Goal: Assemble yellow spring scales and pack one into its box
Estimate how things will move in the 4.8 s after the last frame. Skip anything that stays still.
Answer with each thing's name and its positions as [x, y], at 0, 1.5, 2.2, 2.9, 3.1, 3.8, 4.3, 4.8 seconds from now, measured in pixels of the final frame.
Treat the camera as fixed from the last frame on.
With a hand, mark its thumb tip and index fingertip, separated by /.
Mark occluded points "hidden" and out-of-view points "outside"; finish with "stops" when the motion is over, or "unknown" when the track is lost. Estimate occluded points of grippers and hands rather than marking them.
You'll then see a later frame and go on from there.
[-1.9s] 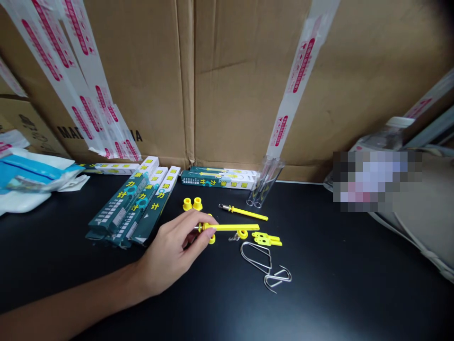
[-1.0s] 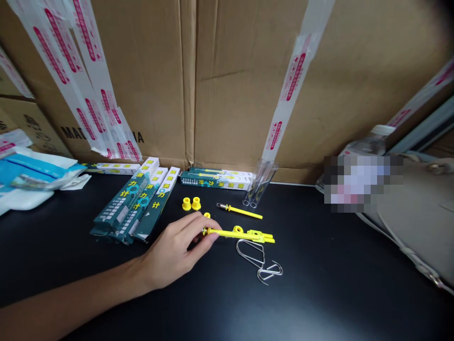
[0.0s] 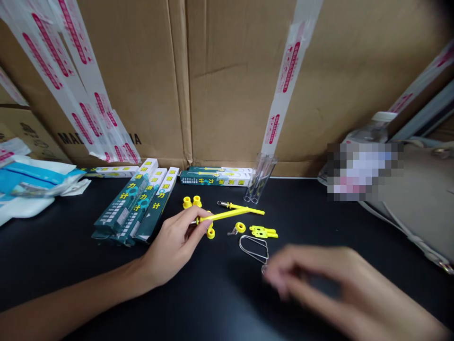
yellow rod with metal spring: [219, 216] [223, 232] [221, 233] [224, 245] stops
yellow ring cap: [240, 227] [252, 228] [247, 230] [242, 245] [241, 247] [241, 243] stops
left hand: [208, 221]/[212, 224] [212, 232]/[212, 242] [212, 231]/[212, 242] [221, 244]/[215, 252] [221, 249]/[215, 255] [221, 245]/[216, 252] [218, 241]/[214, 256] [216, 239]/[215, 253]

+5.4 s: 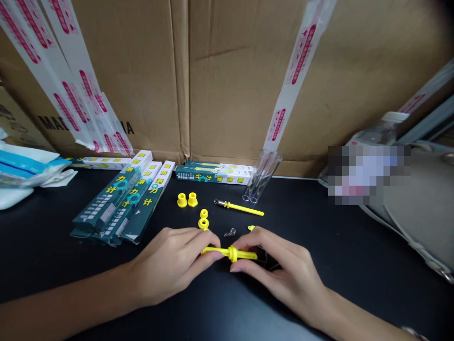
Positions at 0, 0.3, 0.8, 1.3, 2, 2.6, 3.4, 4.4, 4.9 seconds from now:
yellow rod with metal spring: [221, 252] [218, 240] [217, 250] [214, 257] [210, 245] [208, 233] [207, 235] [210, 243] [212, 246]
yellow ring cap: [233, 254] [238, 238] [232, 252] [225, 258] [205, 244] [206, 234] hidden hidden hidden
metal wire hook: [267, 279] [267, 279] [267, 279] [267, 279] [267, 279] [276, 279] [241, 239] [237, 247] [237, 244]
left hand: [220, 251]/[219, 252] [212, 240]/[219, 244] [227, 262]/[226, 246] [229, 268]/[221, 253] [211, 248]/[211, 249] [202, 228]/[203, 242] [211, 236]/[216, 237] [214, 246]/[223, 245] [214, 249]/[222, 248]
right hand: [232, 267]/[236, 252] [240, 249]/[239, 234] [234, 264]/[232, 245] [233, 271]/[227, 251] [275, 283]/[275, 275] [277, 272]/[285, 276] [243, 237]/[235, 230] [240, 242]/[234, 241] [247, 238]/[247, 217]

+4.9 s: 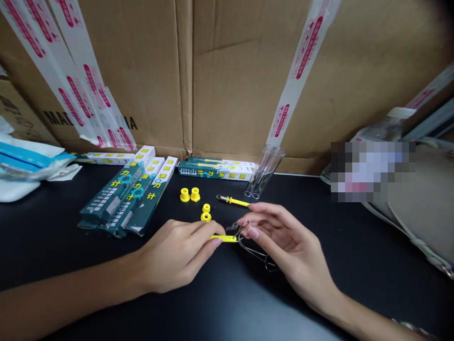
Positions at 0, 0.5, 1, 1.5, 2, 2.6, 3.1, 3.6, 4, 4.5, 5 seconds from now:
yellow rod with metal spring: [214, 238] [215, 240] [216, 238] [213, 243] [209, 240] [209, 244] [218, 253] [216, 248] [219, 260] [217, 269] [219, 279]
metal wire hook: [240, 233] [238, 235] [234, 232] [229, 248] [229, 240] [233, 249] [232, 257] [231, 258] [219, 274] [216, 279] [215, 289]
left hand: [216, 241]/[224, 240] [216, 242]/[225, 242] [214, 237]/[230, 232] [229, 262]/[228, 252] [224, 246]/[226, 234] [215, 241]/[216, 248] [219, 246]/[218, 257] [209, 239]/[219, 249] [208, 249]/[211, 269] [203, 255]/[204, 280] [209, 258]/[212, 289]
right hand: [249, 230]/[249, 210] [239, 243]/[227, 229] [235, 247]/[230, 216] [224, 256]/[222, 243] [223, 257]/[223, 237] [217, 274]/[221, 249] [216, 283]/[231, 246] [226, 268]/[227, 277] [233, 271]/[227, 270] [246, 278]/[235, 291] [243, 285]/[228, 304]

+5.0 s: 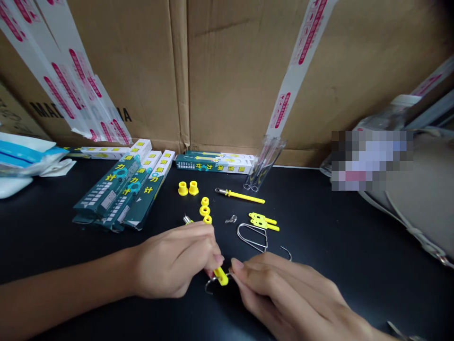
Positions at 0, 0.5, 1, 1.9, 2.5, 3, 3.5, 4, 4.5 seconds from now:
yellow rod with metal spring: [218, 271] [220, 278] [223, 244] [225, 238] [209, 231] [212, 215] [218, 222] [205, 213] [196, 210]
yellow ring cap: hidden hidden hidden hidden [198, 221] [227, 230] [224, 260] [216, 236] [193, 245]
metal wire hook: [214, 281] [209, 288] [237, 271] [241, 244] [238, 259] [241, 267] [230, 263] [219, 260] [199, 259]
left hand: [207, 250]/[211, 281] [213, 254]/[213, 287] [215, 238]/[220, 252] [221, 236]/[220, 244] [208, 232]/[221, 238] [219, 263]/[226, 263] [223, 224]/[228, 248] [211, 205]/[220, 220] [204, 197]/[208, 220]
right hand: [242, 276]/[227, 295] [239, 281]/[223, 296] [242, 258]/[225, 244] [237, 248]/[227, 236] [224, 269]/[217, 234] [236, 243]/[226, 226] [218, 271]/[231, 244] [218, 274]/[224, 244] [257, 220]/[252, 216]

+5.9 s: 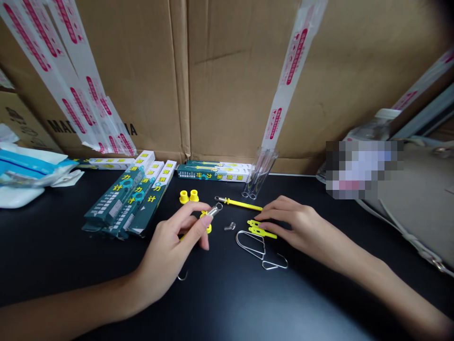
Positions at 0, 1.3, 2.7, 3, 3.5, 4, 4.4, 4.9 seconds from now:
yellow rod with metal spring: [202, 223] [199, 254] [204, 246] [208, 244] [211, 251] [214, 256] [217, 258] [222, 259]
yellow ring cap: hidden hidden hidden hidden [168, 235] [159, 254] [168, 249] [172, 243]
metal wire hook: [182, 276] hidden hidden hidden hidden [142, 258] [146, 257] [151, 247]
flat yellow connector piece: [258, 224] [237, 244] [236, 246] [239, 243] [246, 246] [248, 253] stops
left hand: [210, 215]/[212, 216] [219, 248]/[210, 258] [222, 245]/[227, 243] [220, 251]/[229, 242] [222, 250]/[226, 250] [219, 256]/[226, 259] [219, 258]/[221, 274] [217, 258]/[218, 275]
right hand: [262, 222]/[253, 223] [241, 254]/[231, 244] [237, 251]/[235, 257] [235, 247]/[227, 234] [239, 248]/[232, 244] [233, 257]/[226, 264] [230, 260]/[224, 263] [233, 263]/[227, 261]

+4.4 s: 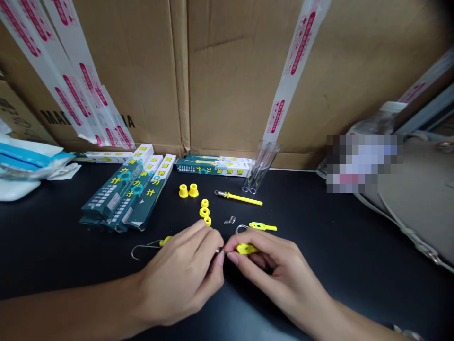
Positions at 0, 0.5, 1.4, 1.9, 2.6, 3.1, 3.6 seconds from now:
yellow rod with metal spring: [217, 250] [222, 252] [223, 253] [219, 256] [220, 259] [162, 250] [164, 249]
yellow ring cap: [167, 242] [171, 236] [173, 229] [173, 231] hidden hidden hidden
metal wire hook: [145, 249] [149, 240] [156, 231] [155, 231] [143, 243] [145, 244] [149, 244]
flat yellow connector piece: [247, 249] [246, 249] [249, 254] [246, 259] [243, 255] [252, 272] [263, 292]
right hand: [230, 253]/[223, 256] [233, 255]/[227, 254] [236, 257]/[230, 256] [234, 260]/[227, 261] [231, 258]/[224, 261] [242, 258]/[224, 255] [248, 273]/[235, 273]

